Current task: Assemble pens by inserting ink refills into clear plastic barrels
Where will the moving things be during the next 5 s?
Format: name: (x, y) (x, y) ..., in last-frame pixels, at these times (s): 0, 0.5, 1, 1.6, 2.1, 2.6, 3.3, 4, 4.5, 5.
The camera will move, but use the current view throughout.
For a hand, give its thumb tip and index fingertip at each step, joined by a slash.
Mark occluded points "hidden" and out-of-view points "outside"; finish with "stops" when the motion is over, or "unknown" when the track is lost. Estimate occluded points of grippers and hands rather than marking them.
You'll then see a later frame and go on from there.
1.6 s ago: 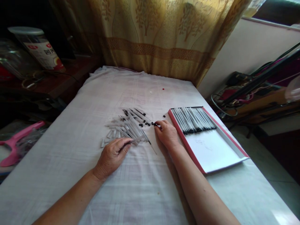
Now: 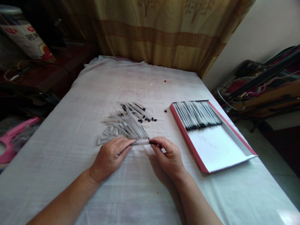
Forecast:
clear pen barrel: (134, 143) (134, 144) (134, 144) (134, 144) (136, 144) (137, 145) (140, 141) (136, 145) (139, 151) (140, 151)
clear pen cap: (99, 140) (99, 140) (99, 140) (99, 140) (99, 140) (99, 140) (102, 141) (115, 145) (125, 150) (126, 149)
left hand: (130, 147)/(135, 142) (130, 147)/(136, 142) (130, 147)/(136, 142) (130, 147)/(135, 142) (130, 145)/(129, 145) (131, 148)/(132, 146) (103, 142)/(98, 142) (120, 146)/(119, 144) (129, 151)/(129, 151) (129, 151)/(128, 151)
right hand: (153, 144)/(148, 143) (153, 145)/(150, 141) (153, 144)/(151, 144) (152, 145)/(149, 143) (155, 143)/(153, 141) (152, 145)/(151, 140) (154, 141)/(153, 140) (154, 144)/(152, 141) (151, 150)/(147, 150) (149, 149)/(146, 150)

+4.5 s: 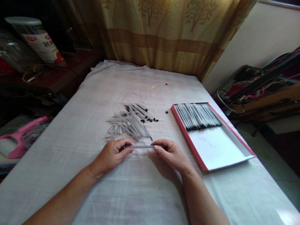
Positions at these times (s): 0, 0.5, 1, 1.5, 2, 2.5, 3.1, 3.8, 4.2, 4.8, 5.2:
clear pen barrel: (142, 147) (143, 147) (198, 116) (207, 114) (208, 115) (214, 114) stops
clear pen cap: (128, 147) (130, 147) (189, 107) hidden hidden hidden hidden hidden hidden hidden hidden
clear pen barrel: hidden hidden hidden hidden hidden hidden hidden (132, 138) (121, 136) (125, 135) (126, 134)
ink refill: (151, 138) (151, 138) (151, 138) (151, 138) (151, 138) (151, 138) (151, 138) (151, 138) (152, 139) (160, 127) (159, 132)
left hand: (133, 148)/(132, 148) (132, 148)/(131, 149) (132, 144)/(133, 140) (132, 143)/(133, 142) (132, 144)/(134, 142) (132, 145)/(135, 143) (131, 144)/(135, 142) (127, 141)/(129, 137) (124, 138)/(126, 133) stops
right hand: (153, 147)/(149, 148) (151, 146)/(148, 148) (201, 120)/(199, 118) (208, 117)/(207, 116) (208, 117)/(207, 115) (155, 118)/(153, 117) (155, 121)/(154, 122) (152, 136)/(150, 133) (155, 144)/(156, 144) (175, 131)/(173, 131) (175, 132)/(172, 133)

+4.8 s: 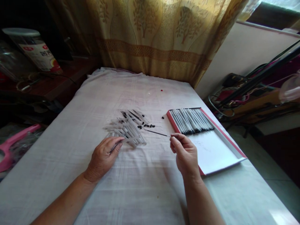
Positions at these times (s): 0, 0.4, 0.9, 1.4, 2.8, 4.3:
clear pen barrel: (122, 142) (124, 141) (127, 144) (131, 146) (132, 147) (134, 145)
ink refill: (157, 133) (156, 139) (153, 141) hidden hidden hidden
black end plug: (154, 126) (154, 126) (154, 126) (154, 126) (148, 144) (151, 145)
left hand: (121, 144)/(124, 139) (121, 144)/(124, 139) (122, 147)/(127, 142) (126, 150)/(129, 145) (127, 150)/(130, 146) (127, 151)/(127, 143)
right hand: (171, 137)/(170, 136) (171, 138)/(169, 139) (168, 140)/(166, 141) (146, 145)/(141, 135) (149, 147)/(145, 143) (152, 146)/(150, 146)

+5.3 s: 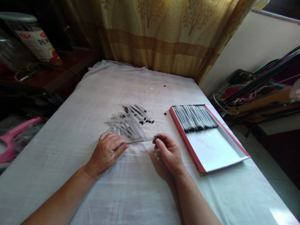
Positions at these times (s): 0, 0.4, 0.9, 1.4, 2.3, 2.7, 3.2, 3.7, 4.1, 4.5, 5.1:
clear pen barrel: (136, 142) (135, 142) (135, 141) (134, 143) (141, 137) (138, 139) (138, 139) (138, 142) (138, 143) (139, 143) (212, 112)
clear pen cap: hidden hidden hidden hidden (112, 130) (117, 133) (119, 134) (123, 136) (124, 139) (125, 139) (204, 103)
left hand: (129, 146)/(127, 145) (127, 144)/(125, 145) (126, 143)/(124, 141) (127, 144)/(125, 141) (114, 131)/(115, 129) (116, 131)/(115, 130) (120, 133)/(115, 132) (124, 136)/(124, 133) (128, 138)/(127, 137) (128, 139)/(127, 137) (127, 138)/(127, 134)
right hand: (156, 140)/(155, 138) (156, 140)/(155, 137) (154, 139)/(154, 143) (151, 142)/(148, 136) (156, 139)/(154, 137) (155, 140)/(154, 137) (153, 141)/(151, 138) (145, 147)/(141, 143) (146, 147)/(141, 145) (146, 146)/(141, 144) (215, 116)/(212, 118)

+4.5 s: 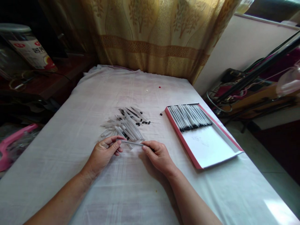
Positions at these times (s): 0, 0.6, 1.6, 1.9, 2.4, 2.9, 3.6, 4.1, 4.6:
clear pen barrel: (135, 144) (205, 110) (201, 112) (207, 115) stops
clear pen cap: (121, 141) (197, 103) hidden hidden hidden hidden hidden hidden hidden
ink refill: hidden hidden hidden hidden hidden (149, 123) (148, 121) (147, 120) (154, 118)
left hand: (124, 140)/(124, 139) (123, 139)/(123, 136) (124, 140)/(124, 138) (124, 141)/(124, 138) (124, 142)/(125, 139) (116, 140)/(115, 128) (114, 140)/(116, 134) (112, 137)/(115, 131) (109, 135)/(112, 130)
right hand: (143, 147)/(138, 145) (207, 114)/(205, 116) (187, 109)/(185, 108) (149, 118)/(148, 118) (149, 117)/(148, 118) (147, 136)/(145, 137) (149, 119)/(149, 119) (151, 118)/(149, 119) (172, 109)/(172, 108)

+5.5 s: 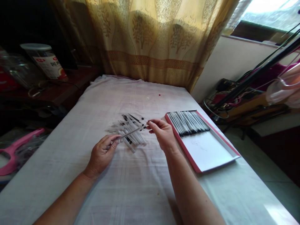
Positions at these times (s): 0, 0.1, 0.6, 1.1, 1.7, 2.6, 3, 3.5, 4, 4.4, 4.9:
black end plug: hidden hidden (150, 128) (146, 127) (145, 130) (144, 132) (144, 131) (144, 131) (146, 134) stops
right hand: (148, 122)/(147, 122) (142, 127)/(139, 128) (153, 130)/(149, 125) (147, 130)/(147, 129) (145, 133)/(144, 130) (144, 133)/(143, 131) (144, 133)/(142, 131) (143, 133)/(142, 131) (144, 129)/(146, 141) (144, 133)/(144, 138) (144, 136)/(144, 134)

